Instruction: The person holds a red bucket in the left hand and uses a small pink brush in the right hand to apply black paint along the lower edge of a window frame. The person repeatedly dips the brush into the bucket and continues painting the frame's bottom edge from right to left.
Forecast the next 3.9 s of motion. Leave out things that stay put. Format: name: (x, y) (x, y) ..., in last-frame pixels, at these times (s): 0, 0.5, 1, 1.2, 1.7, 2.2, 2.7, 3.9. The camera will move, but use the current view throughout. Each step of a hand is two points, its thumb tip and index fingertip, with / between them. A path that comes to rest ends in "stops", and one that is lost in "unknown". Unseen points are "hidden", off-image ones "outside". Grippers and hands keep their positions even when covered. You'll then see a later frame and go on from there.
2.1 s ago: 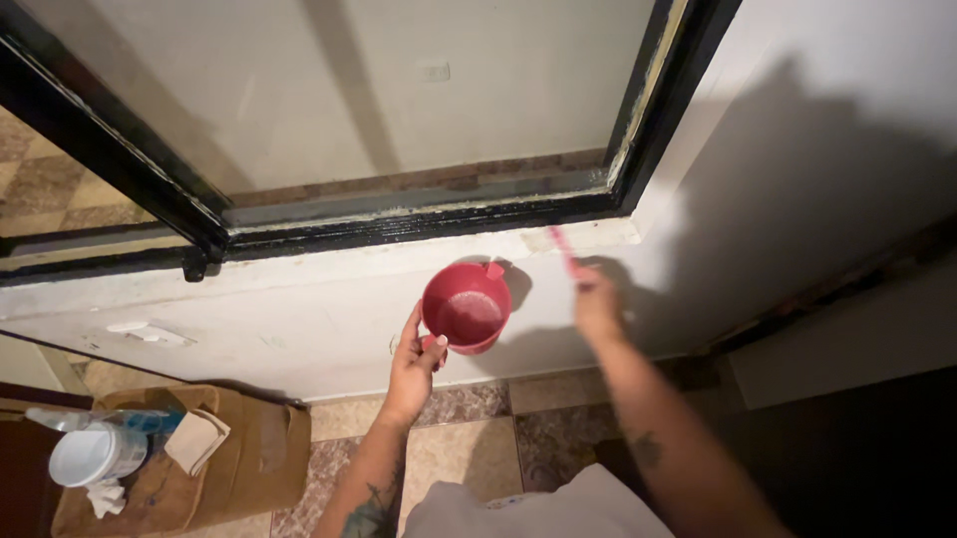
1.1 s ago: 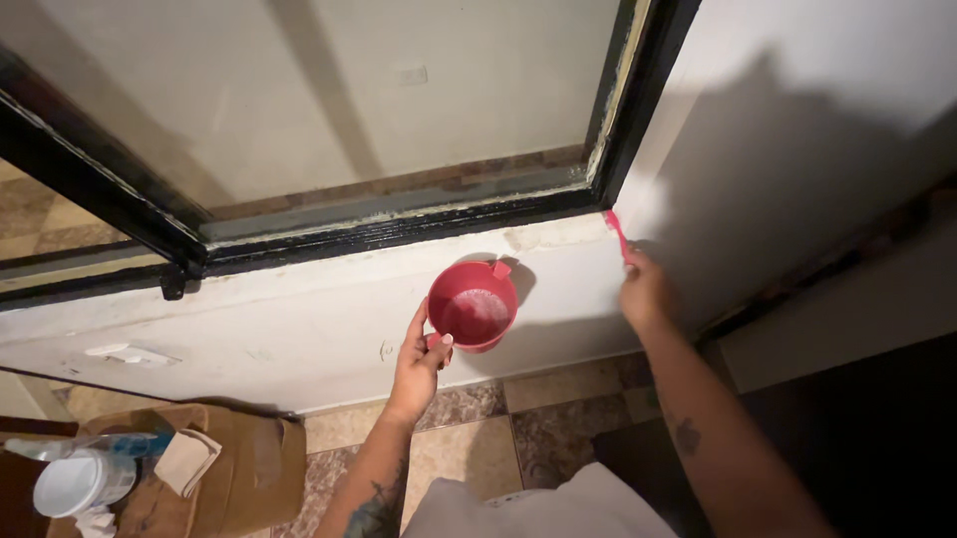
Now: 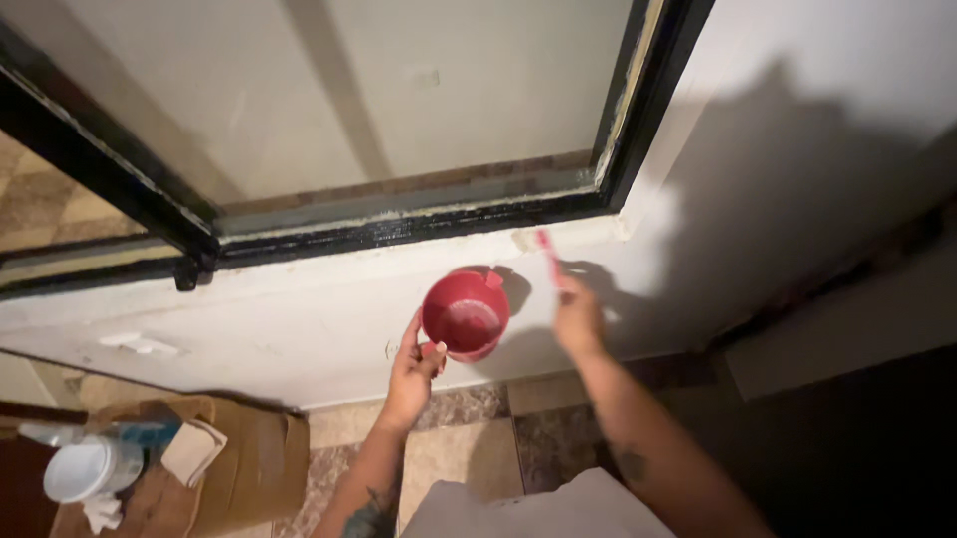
small red plastic bucket: (465, 312) (445, 329) (426, 334) (414, 330) (413, 335) (426, 330) (435, 330) (406, 333)
small pink brush: (552, 260) (515, 262) (514, 262) (497, 263) (481, 270) (508, 272) (497, 279) (506, 263)
left hand: (444, 347)/(422, 309) (427, 365)/(402, 328) (410, 369)/(383, 333) (398, 366)/(371, 333) (396, 370)/(369, 336) (407, 364)/(381, 331) (416, 365)/(391, 333) (392, 367)/(363, 337)
right hand: (555, 294)/(555, 280) (533, 298)/(515, 284) (531, 285)/(524, 276) (516, 295)/(509, 288) (496, 303)/(484, 292) (525, 303)/(516, 290) (511, 308)/(503, 296) (523, 292)/(515, 282)

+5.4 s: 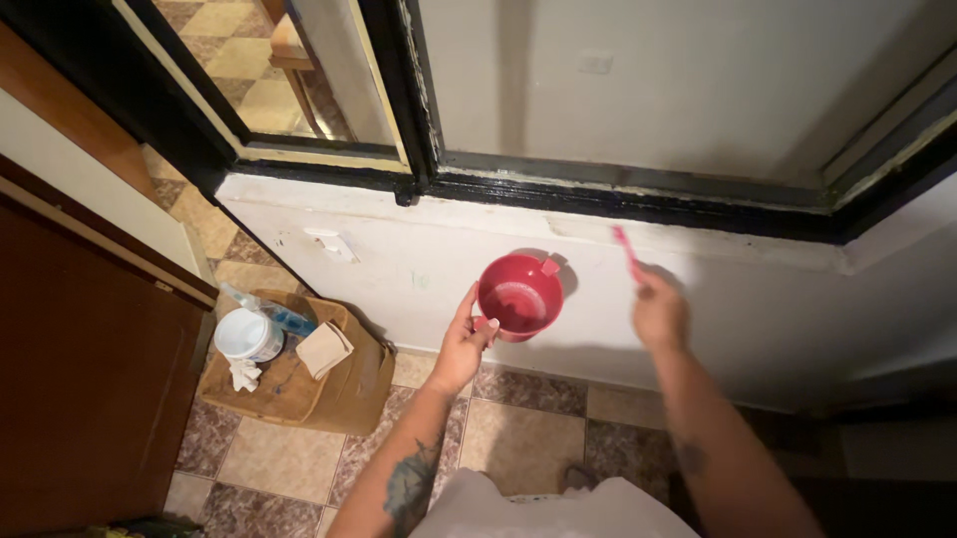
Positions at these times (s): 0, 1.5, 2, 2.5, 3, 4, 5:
small red plastic bucket: (519, 294) (563, 293) (569, 292) (564, 291) (575, 292) (524, 288) (486, 283)
small pink brush: (631, 257) (637, 251) (662, 259) (682, 260) (722, 268) (630, 246) (579, 242)
left hand: (495, 322)/(477, 284) (549, 323)/(521, 291) (554, 321)/(528, 288) (546, 321)/(522, 288) (556, 320)/(532, 285) (510, 318)/(483, 285) (466, 310)/(445, 276)
right hand: (644, 294)/(636, 272) (659, 282)/(647, 268) (685, 291)/(670, 276) (704, 296)/(691, 276) (738, 307)/(730, 285) (649, 278)/(636, 264) (598, 275)/(585, 257)

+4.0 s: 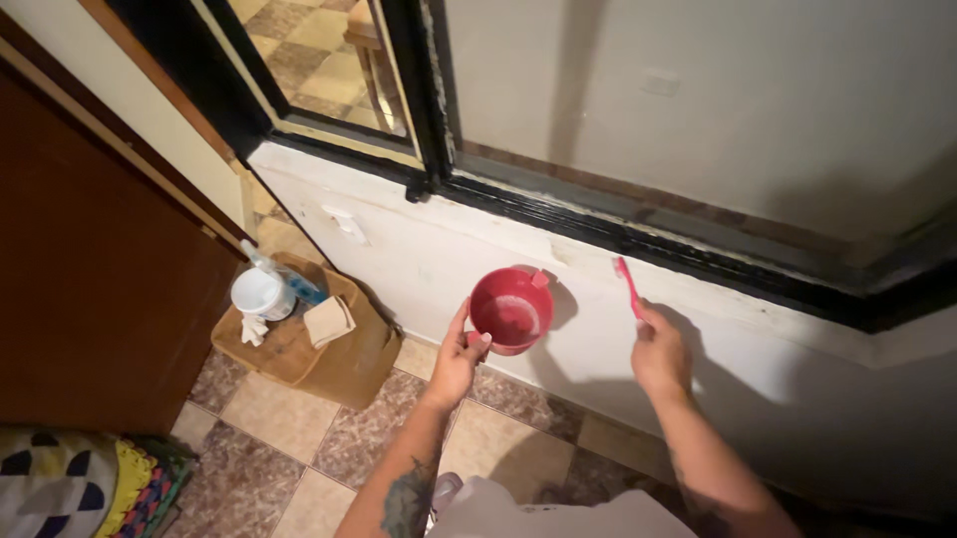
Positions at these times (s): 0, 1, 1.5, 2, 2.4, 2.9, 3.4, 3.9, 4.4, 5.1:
small red plastic bucket: (510, 309) (475, 295) (471, 286) (475, 283) (474, 283) (470, 287) (467, 285) (478, 285) (474, 275) (468, 279)
small pink brush: (631, 288) (577, 273) (565, 259) (579, 240) (561, 229) (577, 234) (594, 243) (528, 245) (495, 282) (542, 229)
left hand: (489, 336)/(470, 298) (449, 319)/(437, 281) (446, 311)/(431, 275) (460, 311)/(435, 280) (464, 313)/(433, 286) (459, 318)/(428, 290) (455, 317)/(425, 286) (463, 316)/(435, 285) (461, 309)/(432, 269) (455, 308)/(428, 280)
right hand: (643, 326)/(633, 308) (589, 312)/(580, 290) (583, 286)/(569, 272) (612, 252)/(593, 252) (599, 239)/(571, 241) (626, 254)/(597, 244) (650, 264)/(616, 250) (566, 259)/(544, 257) (522, 278)/(526, 293) (567, 245)/(557, 233)

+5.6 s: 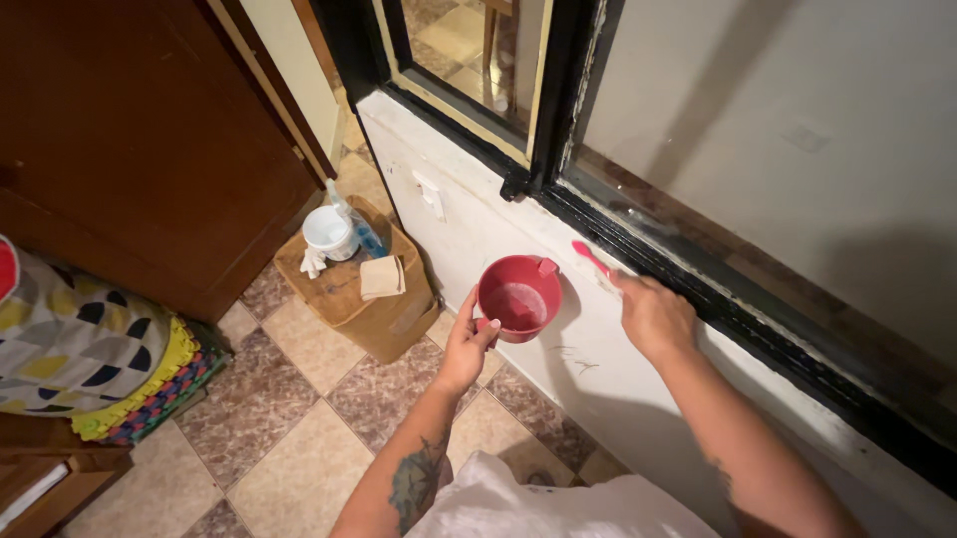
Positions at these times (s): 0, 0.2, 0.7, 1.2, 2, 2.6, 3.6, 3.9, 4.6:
small pink brush: (598, 263) (627, 271) (594, 264) (622, 271) (612, 260) (608, 284) (654, 294) (600, 280) (589, 255)
right hand: (627, 295)/(611, 281) (660, 298)/(642, 286) (624, 292)/(602, 278) (655, 295)/(637, 289) (639, 286)/(619, 278) (646, 313)/(622, 299) (693, 335)/(672, 314) (630, 314)/(611, 296) (628, 283)/(600, 271)

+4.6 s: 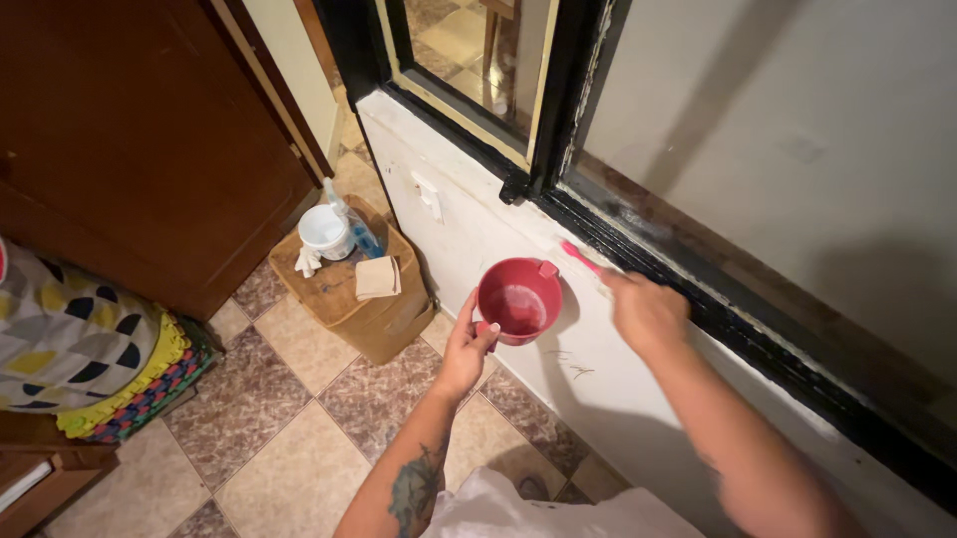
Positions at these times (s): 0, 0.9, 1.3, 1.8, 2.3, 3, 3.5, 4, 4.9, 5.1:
small red plastic bucket: (519, 299) (507, 292) (499, 283) (495, 284) (493, 291) (481, 276) (470, 273) (480, 283) (493, 277) (492, 280)
small pink brush: (589, 263) (561, 227) (557, 222) (558, 222) (567, 260) (582, 279) (560, 270) (560, 267) (546, 232) (577, 262)
left hand: (497, 326)/(478, 289) (488, 318)/(466, 283) (481, 311)/(458, 277) (477, 311)/(455, 278) (473, 317)/(454, 283) (454, 298)/(444, 261) (442, 294)/(435, 255) (454, 303)/(445, 266) (469, 302)/(456, 266) (469, 307)/(454, 271)
right hand: (628, 292)/(600, 279) (590, 246)/(563, 241) (589, 244)/(561, 238) (590, 244)/(565, 240) (589, 289)/(575, 273) (582, 316)/(581, 295) (553, 305)/(557, 289) (557, 306)/(555, 287) (552, 263)/(538, 246) (585, 294)/(574, 278)

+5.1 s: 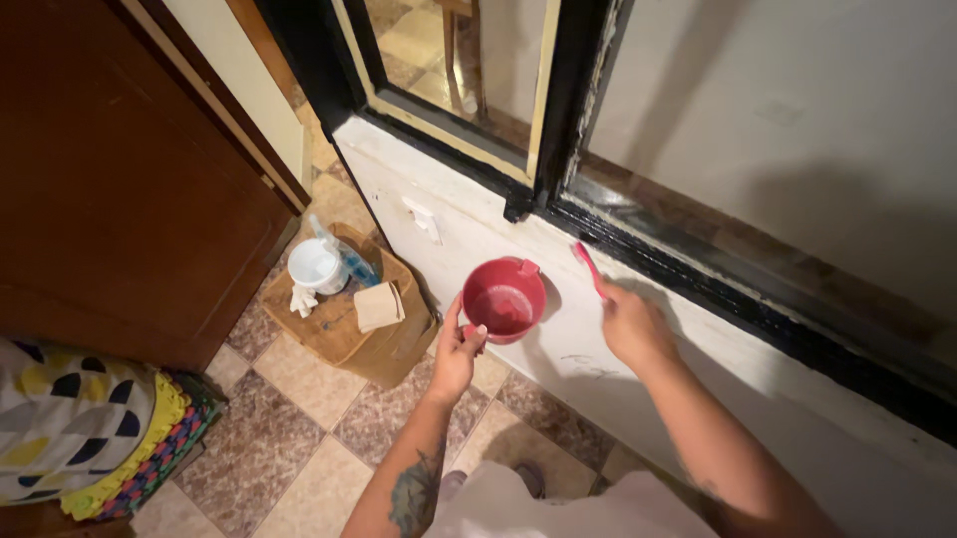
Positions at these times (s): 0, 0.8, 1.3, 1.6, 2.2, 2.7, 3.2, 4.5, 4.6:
small red plastic bucket: (504, 299) (509, 304) (519, 314) (532, 325) (560, 336) (554, 334) (520, 325) (472, 274) (471, 275)
small pink brush: (594, 272) (577, 268) (597, 285) (647, 319) (644, 315) (644, 291) (594, 259) (527, 242) (516, 233)
left hand: (485, 331)/(463, 296) (486, 333)/(467, 294) (492, 339)/(479, 296) (502, 348)/(490, 305) (536, 366)/(515, 323) (537, 366)/(509, 326) (506, 357)/(474, 323) (446, 297)/(434, 261) (446, 299)/(432, 262)
right hand: (609, 304)/(592, 288) (599, 298)/(575, 278) (610, 318)/(597, 303) (652, 363)/(648, 340) (662, 354)/(646, 336) (671, 318)/(648, 307) (616, 277)/(599, 269) (542, 268)/(535, 256) (530, 258)/(522, 249)

